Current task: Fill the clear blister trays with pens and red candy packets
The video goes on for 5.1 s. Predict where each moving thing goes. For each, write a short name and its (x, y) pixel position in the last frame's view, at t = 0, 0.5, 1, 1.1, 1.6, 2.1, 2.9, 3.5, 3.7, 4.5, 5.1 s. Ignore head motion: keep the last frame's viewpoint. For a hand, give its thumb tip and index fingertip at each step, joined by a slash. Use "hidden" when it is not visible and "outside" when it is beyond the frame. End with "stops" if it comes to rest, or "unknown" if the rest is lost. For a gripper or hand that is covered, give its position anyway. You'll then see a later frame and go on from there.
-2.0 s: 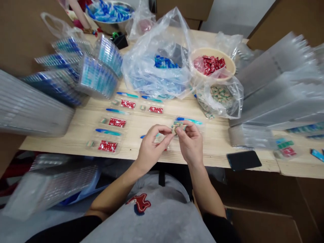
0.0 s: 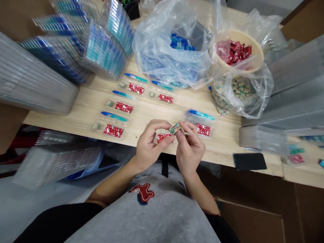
small green and tan eraser: (175, 128) (170, 125) (170, 128) (169, 128) (158, 131) (148, 139) (147, 137) (148, 137) (148, 137) hidden hidden
clear blister tray with pen and red packet: (164, 137) (164, 137) (164, 137) (164, 137) (164, 137) (164, 137) (164, 137) (164, 137) (156, 133) (107, 127) (113, 104)
left hand: (172, 135)/(171, 129) (167, 126)/(164, 124) (168, 130)/(165, 127) (167, 130)/(165, 128) (153, 130)/(153, 128) (141, 141)/(144, 140) (142, 135)/(147, 133) (148, 117)/(149, 109) (140, 130)/(143, 125) (92, 119)/(94, 118) (95, 98)/(98, 93)
right hand: (175, 130)/(179, 123) (171, 132)/(174, 120) (171, 130)/(173, 129) (171, 130)/(172, 130) (158, 133)/(158, 129) (149, 142)/(148, 140) (148, 134)/(147, 131) (186, 96)/(172, 78) (175, 140)/(170, 132) (120, 136)/(121, 138) (130, 112)/(131, 115)

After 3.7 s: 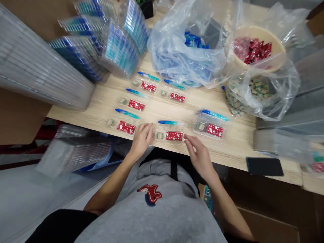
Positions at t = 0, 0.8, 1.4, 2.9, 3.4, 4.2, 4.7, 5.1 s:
clear blister tray with pen and red packet: (170, 132) (124, 123) (132, 102) (173, 103) (148, 81) (198, 104) (220, 125) (217, 126)
stack of filled blister trays: (211, 125) (211, 125) (211, 125) (211, 125) (211, 125) (211, 125) (219, 128) (216, 128)
left hand: (152, 128)/(155, 123) (108, 116)/(109, 115) (112, 95)/(114, 91) (158, 93)/(158, 91) (135, 70)/(136, 69) (175, 97)/(177, 89) (204, 121)/(201, 110) (208, 123)/(201, 107)
right hand: (189, 140)/(184, 132) (133, 134)/(134, 135) (143, 110)/(144, 114) (183, 105)/(181, 107) (157, 85)/(156, 84) (222, 112)/(216, 106) (246, 132)/(234, 124) unknown

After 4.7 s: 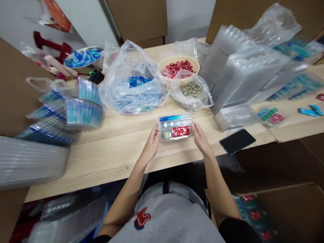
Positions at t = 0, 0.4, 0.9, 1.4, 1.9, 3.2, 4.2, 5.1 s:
clear blister tray with pen and red packet: (175, 128) (175, 129) (175, 129) (165, 134) stops
stack of filled blister trays: (175, 130) (175, 131) (175, 131) (165, 135) stops
empty clear blister tray: hidden hidden hidden hidden (250, 60) (252, 63) (267, 54) (273, 58)
left hand: (160, 131)/(158, 123) (164, 131)/(156, 121) (164, 132)/(156, 122) (154, 133)/(150, 124) (151, 135)/(144, 125) (133, 145)/(137, 139) (135, 149)/(139, 144) (260, 66)/(258, 70)

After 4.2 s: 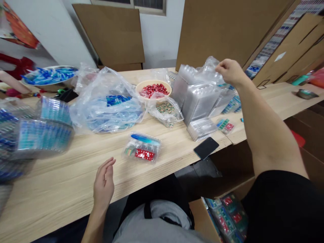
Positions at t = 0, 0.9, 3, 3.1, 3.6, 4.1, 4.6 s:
empty clear blister tray: (209, 84) (212, 88) (225, 54) (222, 57) (171, 121) (148, 174) (143, 171)
left hand: (110, 166)/(115, 161) (205, 92)/(205, 94) (214, 56)/(214, 62) (206, 53)/(207, 59) (161, 118)/(164, 117) (130, 171)/(139, 173) (137, 179)/(133, 159)
right hand: (217, 68)/(216, 71) (210, 92)/(219, 86) (202, 90)/(218, 86) (211, 91)/(219, 84) (186, 117)/(183, 113) (170, 153)/(161, 146) (162, 154)/(164, 142)

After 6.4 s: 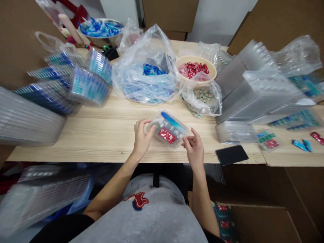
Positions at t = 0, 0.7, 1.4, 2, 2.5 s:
clear blister tray with pen and red packet: (168, 130) (170, 129) (143, 126) (98, 118) (111, 105)
stack of filled blister trays: (168, 131) (170, 130) (144, 127) (96, 118) (108, 108)
empty clear blister tray: (166, 132) (170, 128) (143, 125) (94, 115) (106, 102)
left hand: (154, 126)/(151, 122) (166, 135)/(163, 121) (141, 134)/(142, 124) (96, 124)/(89, 117) (101, 110)/(102, 105)
right hand: (184, 138)/(190, 128) (183, 129)/(183, 122) (153, 133)/(158, 125) (99, 134)/(112, 124) (113, 102)/(123, 103)

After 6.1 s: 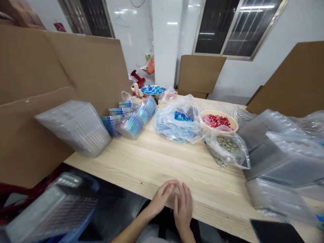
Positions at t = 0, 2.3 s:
short stack of empty clear trays: (278, 199) (247, 199)
left hand: (172, 184)/(176, 185) (176, 177)/(179, 173)
right hand: (177, 196)/(179, 185) (224, 199)/(225, 193)

